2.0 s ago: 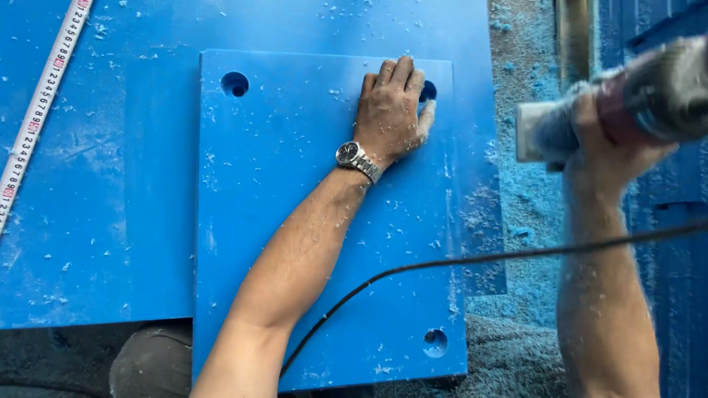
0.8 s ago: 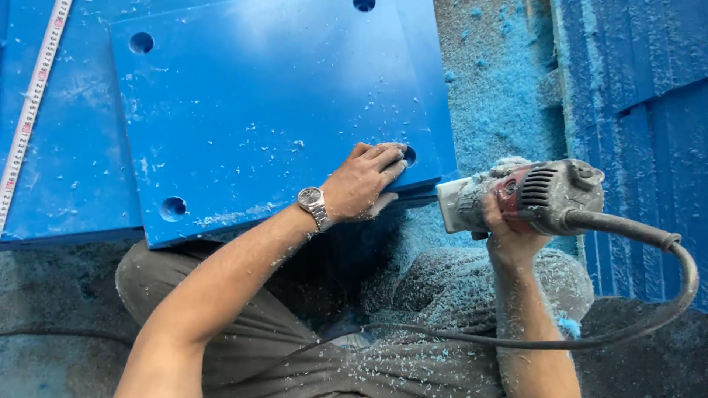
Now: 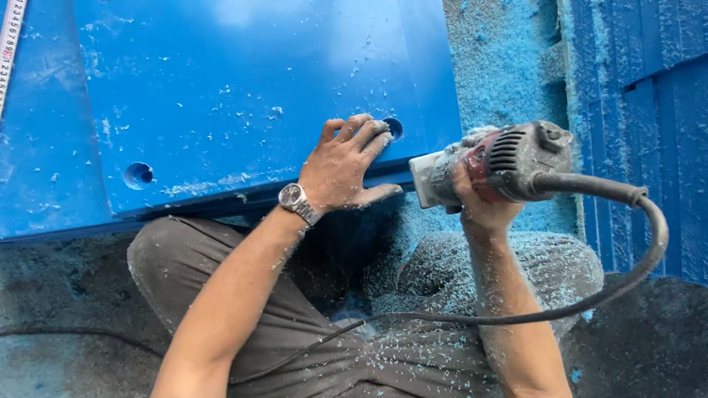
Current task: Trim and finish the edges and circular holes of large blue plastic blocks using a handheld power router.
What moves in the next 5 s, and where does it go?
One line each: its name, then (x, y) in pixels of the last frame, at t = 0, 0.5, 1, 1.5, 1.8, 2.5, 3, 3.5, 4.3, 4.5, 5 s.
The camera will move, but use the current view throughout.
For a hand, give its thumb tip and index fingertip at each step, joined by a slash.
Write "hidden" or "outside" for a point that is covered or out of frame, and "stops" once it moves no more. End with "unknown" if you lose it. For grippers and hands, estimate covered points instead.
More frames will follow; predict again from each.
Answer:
blue plastic block with four holes: (252, 62) (247, 67) (244, 71) (242, 72) stops
corded handheld power router: (492, 166) (477, 156) (488, 155) (489, 152) (490, 149) (484, 138) (485, 134) (485, 123) (486, 107) (485, 104) (482, 94)
left hand: (394, 191)/(385, 135) (409, 208)/(386, 136) (414, 202)/(387, 140) (417, 203)/(384, 140) (417, 202)/(383, 140) (412, 198)/(382, 143) (398, 181)/(387, 142) stops
right hand: (457, 170)/(503, 143) (440, 161)/(482, 132) (448, 159)/(493, 133) (449, 156)/(489, 130) (449, 153)/(489, 123) (447, 144)/(492, 115) (448, 137)/(495, 108) (449, 127)/(495, 99) (450, 112)/(503, 90) (449, 108)/(505, 86) (445, 100)/(506, 76)

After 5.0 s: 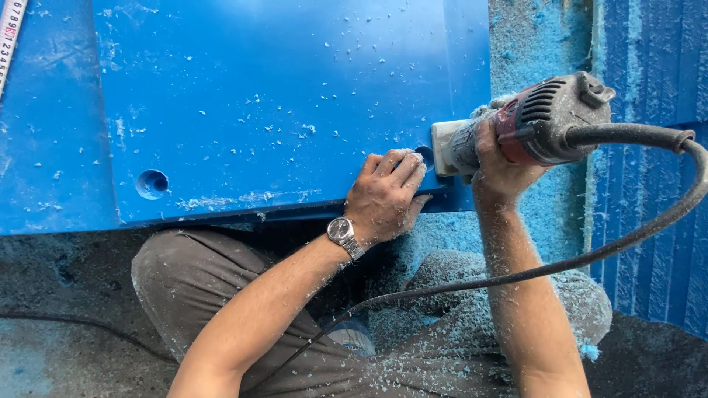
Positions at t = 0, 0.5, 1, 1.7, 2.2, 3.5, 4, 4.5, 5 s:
corded handheld power router: (521, 126) (523, 116) (524, 108) (525, 94) (526, 84) (526, 60) (527, 52) (528, 43) (529, 33)
right hand: (482, 127)/(548, 112) (483, 119)/(539, 102) (483, 110)/(551, 95) (485, 98)/(547, 84) (485, 90)/(542, 73) (484, 67)/(531, 51) (485, 60)/(533, 45) (486, 51)/(530, 38) (487, 43)/(541, 33)

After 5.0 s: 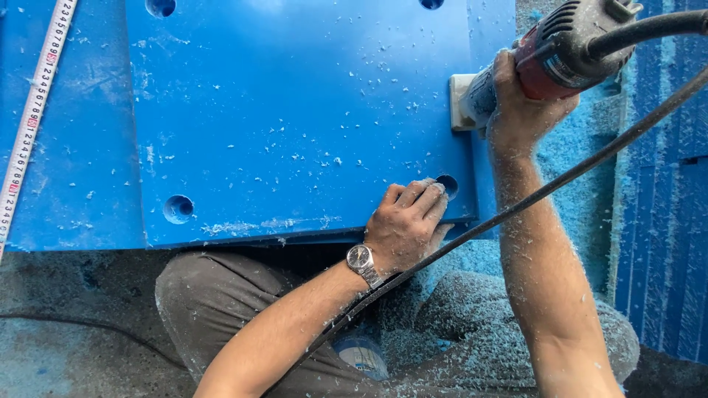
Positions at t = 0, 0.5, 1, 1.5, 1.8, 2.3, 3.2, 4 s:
blue plastic block with four holes: (303, 98) (302, 101) (303, 103) (305, 103) (304, 104) (306, 106) (310, 144) (314, 139)
corded handheld power router: (542, 61) (541, 52) (541, 43) (544, 34) (545, 29) (544, 20) (580, 214) (543, 213)
left hand: (447, 229)/(445, 197) (447, 230)/(443, 198) (434, 230)/(442, 199) (443, 231)/(444, 201) (451, 233)/(447, 205) (451, 237)/(451, 208) (449, 282)/(437, 249) (431, 60)/(418, 21)
right hand: (501, 70)/(555, 61) (501, 57)/(544, 46) (502, 49)/(546, 39) (505, 40)/(555, 28) (504, 32)/(546, 22) (505, 21)/(545, 11) (547, 201)/(613, 187) (502, 207)/(546, 193)

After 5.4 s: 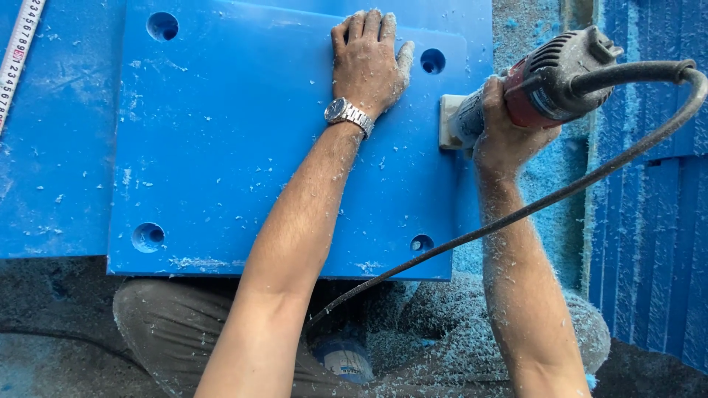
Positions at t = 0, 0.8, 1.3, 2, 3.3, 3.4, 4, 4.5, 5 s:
blue plastic block with four holes: (291, 140) (291, 143) (291, 145) (290, 147) (294, 153) (294, 153) (295, 154) stops
corded handheld power router: (529, 92) (531, 76) (533, 67) (537, 50) (544, 29) (544, 28) (548, 14) (552, 6) outside
right hand: (492, 90)/(529, 78) (493, 76)/(526, 66) (496, 68)/(537, 58) (498, 54)/(534, 44) (507, 32)/(541, 21) (507, 30)/(542, 19) (512, 15)/(550, 5) (511, 9)/outside outside

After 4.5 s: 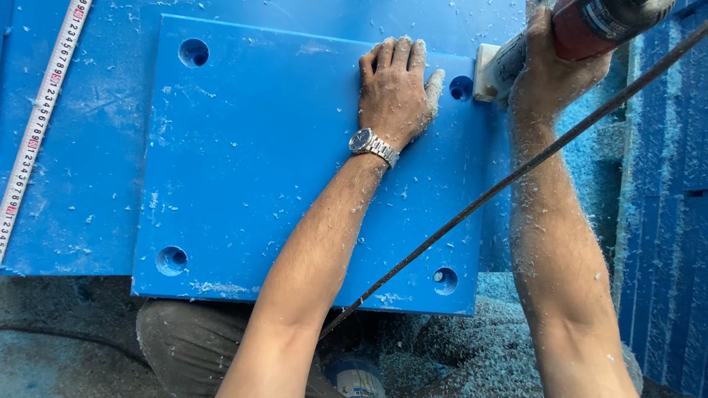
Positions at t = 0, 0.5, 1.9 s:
corded handheld power router: (574, 30) (574, 22) (572, 173)
right hand: (533, 32)/(579, 18) (534, 21)/(580, 9) (534, 164)/(600, 155)

